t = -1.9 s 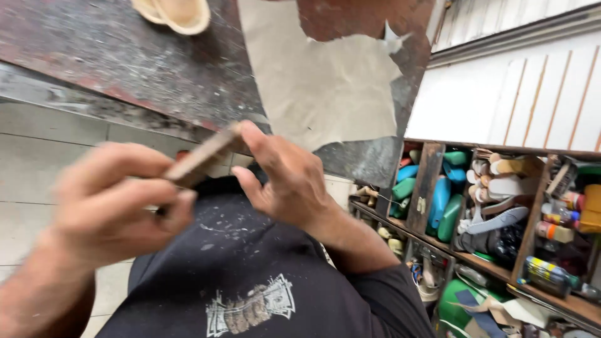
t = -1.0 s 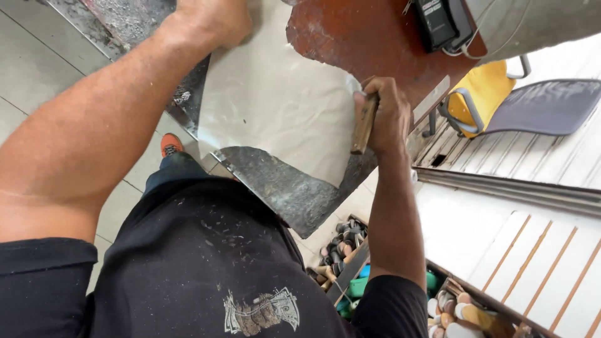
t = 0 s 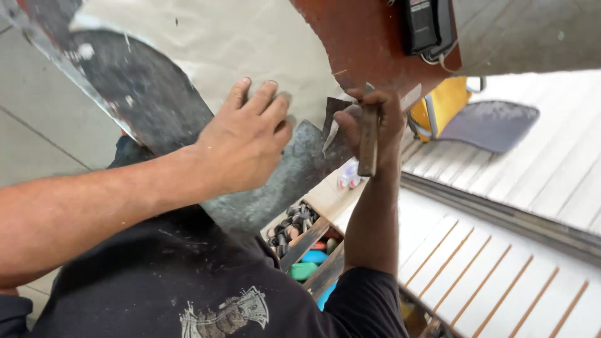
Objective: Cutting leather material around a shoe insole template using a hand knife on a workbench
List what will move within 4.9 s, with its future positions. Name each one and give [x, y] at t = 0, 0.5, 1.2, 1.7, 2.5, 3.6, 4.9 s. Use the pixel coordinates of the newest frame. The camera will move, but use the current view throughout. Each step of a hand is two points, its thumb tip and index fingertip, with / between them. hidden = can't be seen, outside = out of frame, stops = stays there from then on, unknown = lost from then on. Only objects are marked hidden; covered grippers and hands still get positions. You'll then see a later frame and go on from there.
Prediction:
wooden-handled knife: [368, 136] [397, 116] [348, 79] [365, 48] [366, 51] [365, 53] [369, 49]
beige leather sheet: [244, 52] [261, 68] [239, 54] [258, 44] [258, 40] [261, 44] [260, 45]
left hand: [279, 147]/[287, 118] [282, 163]/[281, 149] [117, 52]/[139, 15] [171, 16]/outside [201, 17]/outside [174, 5]/[163, 1] [108, 13]/[97, 10]
right hand: [336, 116]/[367, 104] [382, 104]/[401, 94] [310, 60]/[320, 49] [327, 42]/[328, 27] [327, 46]/[329, 28] [327, 47]/[328, 30] [332, 44]/[333, 27]

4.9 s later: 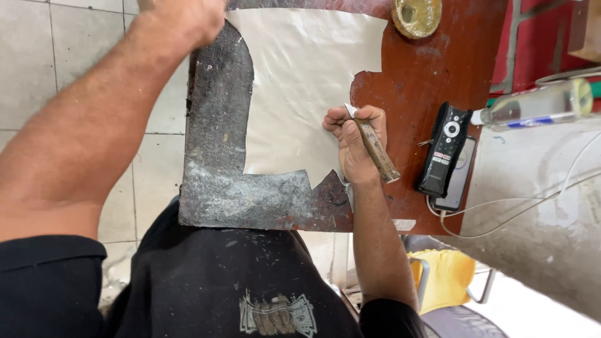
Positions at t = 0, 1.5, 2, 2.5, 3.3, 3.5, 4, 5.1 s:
wooden-handled knife: [375, 147] [407, 144] [362, 148] [389, 146] [353, 165] [354, 165] stops
beige leather sheet: [302, 89] [299, 106] stops
tan shoe insole: hidden [320, 51] [328, 85] [325, 95] [329, 87] [330, 86] [327, 89] [329, 92]
left hand: [231, 17]/[227, 13] [300, 76]/[291, 65] [311, 121]/[324, 57] [322, 130]/[331, 66] [323, 124]/[334, 63] [322, 125]/[334, 64] [322, 131]/[326, 71] [320, 117]/[323, 78]
right hand: [351, 125]/[359, 117] [390, 117]/[387, 115] [340, 125]/[359, 117] [365, 120]/[376, 116] [327, 156]/[345, 135] [327, 158]/[345, 134] [334, 155]/[350, 134] [341, 153]/[351, 135]

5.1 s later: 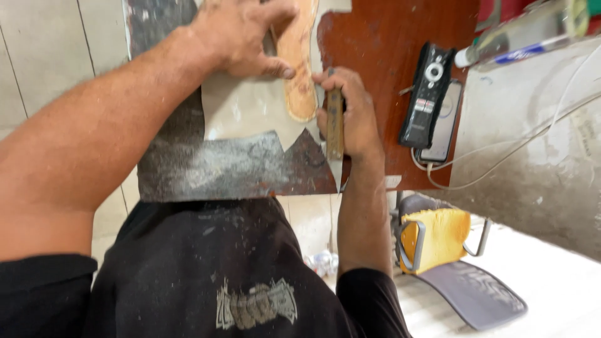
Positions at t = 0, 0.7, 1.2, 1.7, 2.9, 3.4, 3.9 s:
tan shoe insole: [297, 45] [294, 38] [298, 51] [294, 55] [291, 58] [290, 52] [291, 48]
left hand: [289, 74]/[289, 30] [290, 76]/[296, 15] [289, 79]/[295, 23] [282, 75]/[289, 15] [282, 76]/[249, 66] [279, 82]/[292, 18] [280, 82]/[296, 23]
right hand: [315, 111]/[324, 89] [317, 113]/[325, 90] [317, 102]/[332, 81] [307, 105]/[323, 86] [305, 110]/[321, 89] [303, 119]/[320, 95] [304, 118]/[319, 96]

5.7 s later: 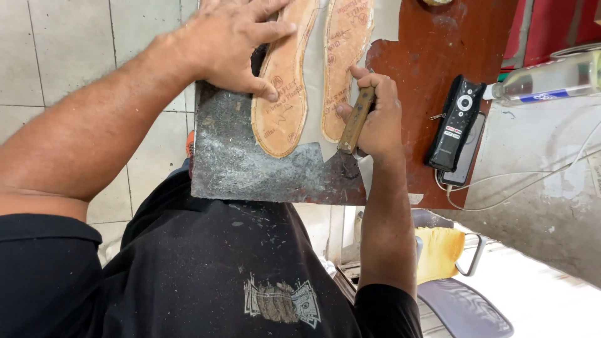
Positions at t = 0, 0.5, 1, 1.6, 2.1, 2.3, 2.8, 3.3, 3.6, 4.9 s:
wooden-handled knife: [357, 117] [356, 117] [356, 116] [357, 119] [356, 120] [379, 124] [368, 127] [363, 124] [360, 123] [355, 124]
tan shoe insole: [343, 61] [343, 61] [343, 61] [343, 61] [345, 60] [340, 74] [339, 73] [342, 71] [345, 64] [334, 70]
tan shoe insole: [285, 73] [288, 69] [290, 64] [293, 60] [306, 69] [297, 75] [298, 69] [300, 69] [297, 65] hidden
right hand: [340, 105]/[361, 83] [336, 105]/[358, 84] [336, 100]/[358, 82] [338, 106]/[361, 87] [338, 107]/[359, 92] [357, 106]/[378, 92] [344, 115]/[367, 97] [338, 117]/[365, 95] [333, 120]/[363, 95] [328, 122]/[358, 94]

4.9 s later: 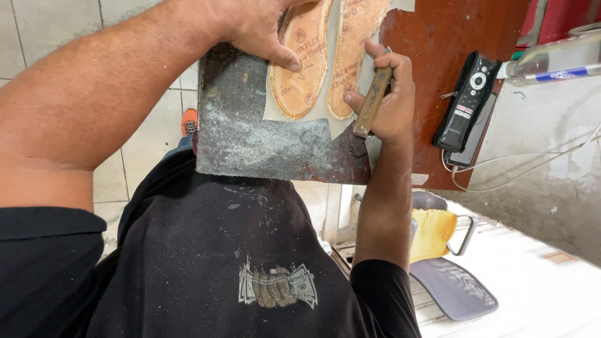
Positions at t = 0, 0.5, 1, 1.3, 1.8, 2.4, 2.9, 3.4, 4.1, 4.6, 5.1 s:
wooden-handled knife: [373, 98] [382, 97] [376, 99] [376, 98] [381, 98] [308, 140] [327, 157] [323, 145] [331, 141] [349, 147] [365, 133]
beige leather sheet: [327, 39] [327, 39] [327, 39] [327, 39] [327, 39] [327, 39] [327, 39] [327, 39] [327, 39] [342, 36] [341, 45]
tan shoe insole: [352, 39] [368, 31] [365, 31] [366, 26] [366, 32] stops
right hand: [345, 95]/[378, 65] [352, 93]/[387, 65] [351, 95]/[382, 66] [351, 94]/[382, 65] [354, 92]/[386, 63] [291, 114]/[312, 101] [312, 124]/[337, 119] [315, 113]/[332, 110] [322, 113]/[340, 110] [358, 124]/[380, 125] [378, 112]/[391, 112]

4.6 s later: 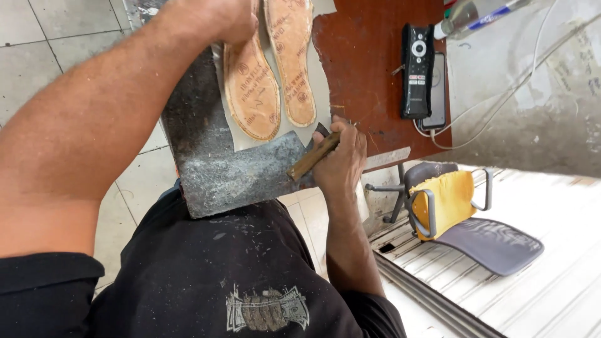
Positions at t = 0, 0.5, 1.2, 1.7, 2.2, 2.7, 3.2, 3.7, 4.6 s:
wooden-handled knife: [315, 156] [325, 139] outside [349, 103] [292, 89] [305, 49] [278, 69] [325, 4] [362, 102]
beige leather sheet: [272, 64] [275, 71] [235, 42] [235, 42] [235, 42] [237, 42] [237, 46] [247, 58] [245, 83]
tan shoe insole: [244, 69] [242, 66] [247, 146] [345, 60] [344, 75] stops
right hand: [316, 133]/[334, 128] [329, 116]/[340, 113] outside [337, 91]/[357, 79] [282, 68]/[300, 58] [316, 26]/[310, 21] [291, 46]/[292, 36] outside/[308, 2] [356, 92]/[375, 80]

